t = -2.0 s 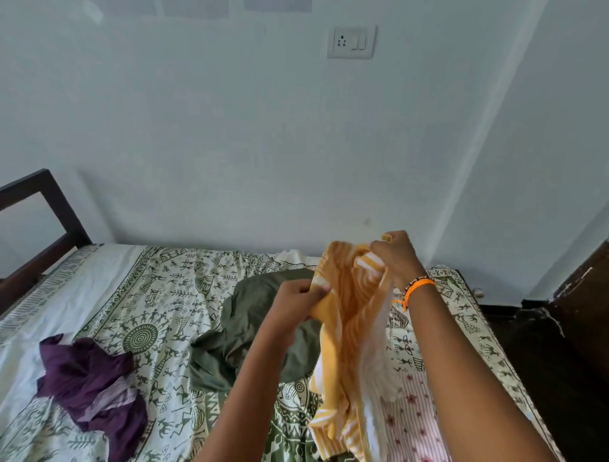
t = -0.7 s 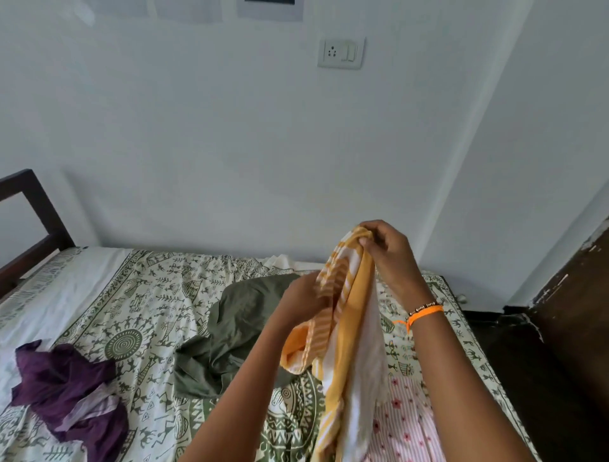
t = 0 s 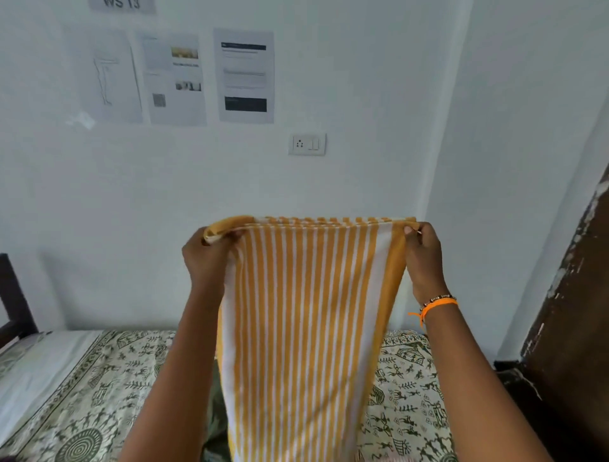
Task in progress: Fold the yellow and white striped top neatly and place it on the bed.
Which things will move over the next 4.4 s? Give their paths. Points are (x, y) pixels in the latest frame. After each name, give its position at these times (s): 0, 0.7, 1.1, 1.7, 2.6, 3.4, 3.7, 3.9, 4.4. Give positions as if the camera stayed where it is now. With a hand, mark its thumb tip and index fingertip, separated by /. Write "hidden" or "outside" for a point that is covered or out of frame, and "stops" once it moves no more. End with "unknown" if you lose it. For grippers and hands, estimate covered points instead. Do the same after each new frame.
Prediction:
yellow and white striped top: (304, 333) (292, 382) (295, 378) (308, 374) (333, 370) (300, 433) (286, 436) (283, 413) outside
left hand: (239, 234)/(232, 235) (230, 298)/(229, 311) (241, 291)/(239, 312) (320, 292)/(319, 282) (283, 286)/(278, 271) (305, 328)/(315, 332) (274, 329)/(285, 335) (265, 337)/(266, 346) (264, 395)/(240, 344)
right hand: (407, 227)/(401, 230) (381, 289)/(371, 288) (359, 290)/(358, 297) (335, 274)/(323, 274) (334, 264)/(336, 278) (367, 321)/(343, 344) (337, 367)/(342, 343) (328, 355)/(335, 336) (319, 375)/(335, 351)

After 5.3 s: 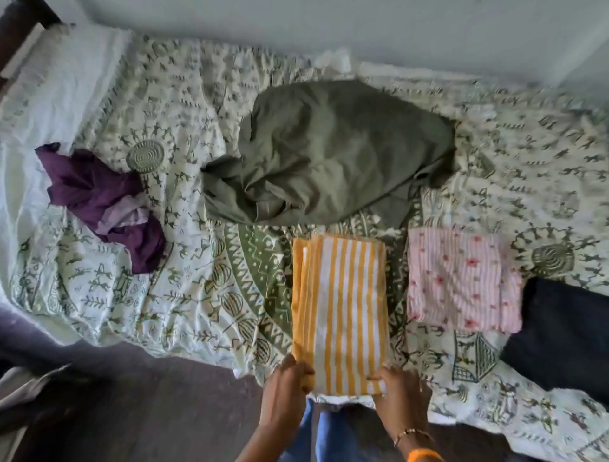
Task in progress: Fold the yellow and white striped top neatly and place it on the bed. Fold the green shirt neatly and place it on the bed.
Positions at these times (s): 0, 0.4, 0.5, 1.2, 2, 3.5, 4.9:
yellow and white striped top: (341, 314) (340, 282) (342, 278) (341, 263) (446, 260) (453, 276) (453, 276)
olive green button-up shirt: (328, 154) (328, 154) (328, 154) (328, 154) (328, 154) (326, 143) (326, 187)
left hand: (304, 383)/(315, 369) (310, 296)/(309, 290) (313, 258)/(307, 250) (325, 256)/(298, 263) (407, 256)/(397, 245) (306, 218)/(298, 227) (278, 230)/(290, 223)
right hand: (371, 388)/(365, 375) (370, 303)/(375, 295) (372, 265)/(379, 263) (369, 257)/(379, 264) (506, 262)/(493, 265) (310, 225)/(313, 211) (302, 268)/(306, 263)

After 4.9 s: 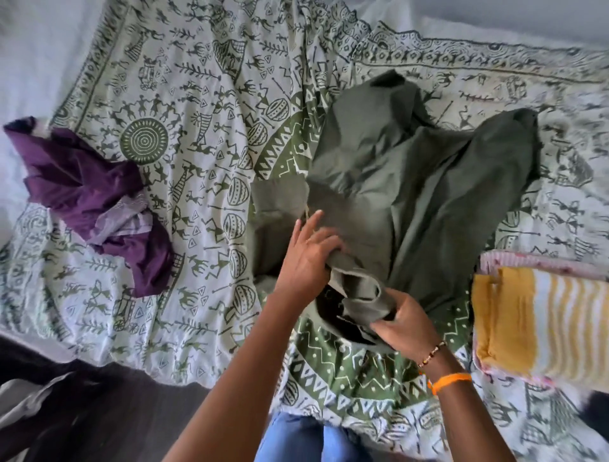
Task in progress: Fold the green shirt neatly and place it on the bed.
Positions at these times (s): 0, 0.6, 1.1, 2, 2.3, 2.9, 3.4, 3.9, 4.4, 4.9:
olive green button-up shirt: (400, 210) outside hidden outside (403, 235) (366, 229) (363, 248) (358, 258) (359, 261) (356, 253)
left hand: (324, 259)/(340, 250) outside unknown
right hand: (359, 317)/(361, 306) outside unknown

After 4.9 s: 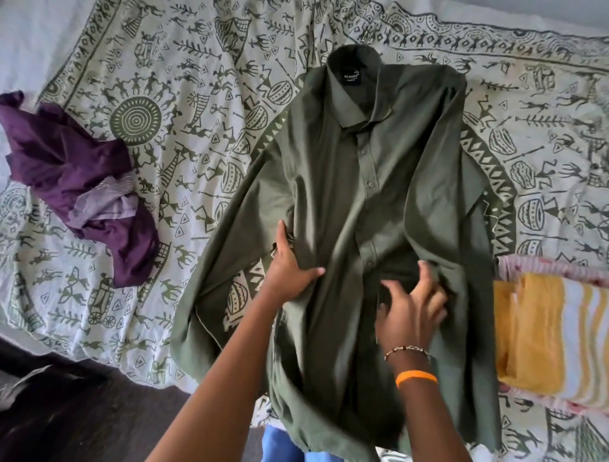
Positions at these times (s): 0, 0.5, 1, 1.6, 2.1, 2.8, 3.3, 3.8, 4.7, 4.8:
olive green button-up shirt: (357, 248) (357, 242) (365, 247) (374, 248) (362, 242) (352, 277) (358, 294) (449, 378) hidden hidden
left hand: (320, 272)/(280, 226) (381, 286)/(389, 256) (422, 359)/(442, 309) (445, 297)/(448, 298) (446, 227)/(433, 204) (356, 229)/(364, 227) (383, 215)/(390, 224) outside unknown
right hand: (382, 311)/(382, 288) (465, 267)/(485, 249) (521, 265)/(558, 269) (512, 314)/(520, 291) (426, 379)/(420, 373) (406, 241)/(407, 232) (447, 258)/(430, 233) (493, 245)/(484, 231) unknown

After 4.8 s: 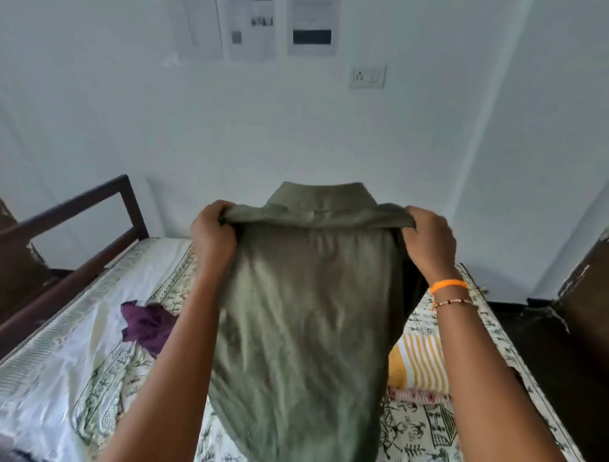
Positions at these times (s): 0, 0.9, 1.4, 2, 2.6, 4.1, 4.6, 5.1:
olive green button-up shirt: (309, 319) (319, 303) (310, 330) (312, 330) (299, 327) (300, 323) (314, 327) (318, 336)
left hand: (219, 232)/(234, 207) (292, 258)/(272, 244) (306, 363)/(300, 343) (235, 358)/(225, 358) (235, 336)/(231, 338) (258, 318)/(253, 325) (287, 356)/(285, 365) (296, 409)/(285, 417)
right hand: (409, 222)/(404, 225) (338, 252)/(346, 243) (317, 356)/(317, 335) (270, 328)/(264, 315) (258, 339)/(255, 332) (301, 309)/(300, 312) (299, 318)/(296, 319) (314, 318)/(315, 319)

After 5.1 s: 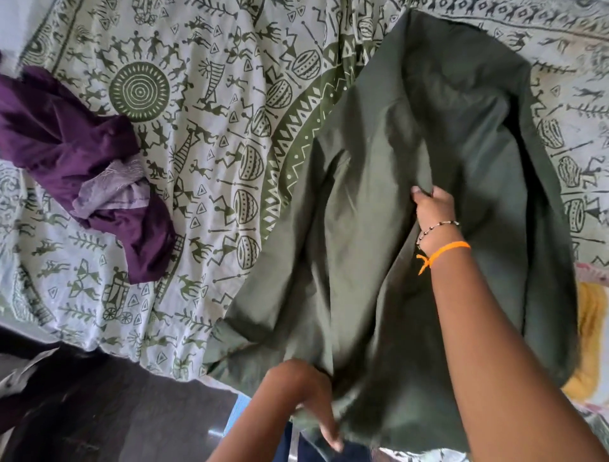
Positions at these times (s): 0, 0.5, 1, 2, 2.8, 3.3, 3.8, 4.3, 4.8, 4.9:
olive green button-up shirt: (409, 238) (412, 235) (400, 207) (402, 188) (403, 243) (392, 263) (372, 239) (361, 237) (400, 241) (408, 246)
left hand: (339, 440)/(314, 406) (335, 199)/(329, 209) (329, 154)/(329, 167) (316, 256)/(305, 250) (345, 365)/(348, 353) (248, 336)/(240, 304) (189, 302)/(186, 310) (220, 319)/(214, 301) (326, 404)/(331, 387) (348, 409)/(359, 385)
right hand: (411, 190)/(410, 185) (404, 152)/(398, 157) (373, 90)/(372, 103) (368, 217)/(389, 205) (358, 348)/(356, 338) (319, 331)/(311, 301) (284, 245)/(277, 243) (246, 142)/(269, 124) (372, 178)/(359, 151) (407, 201)/(394, 172)

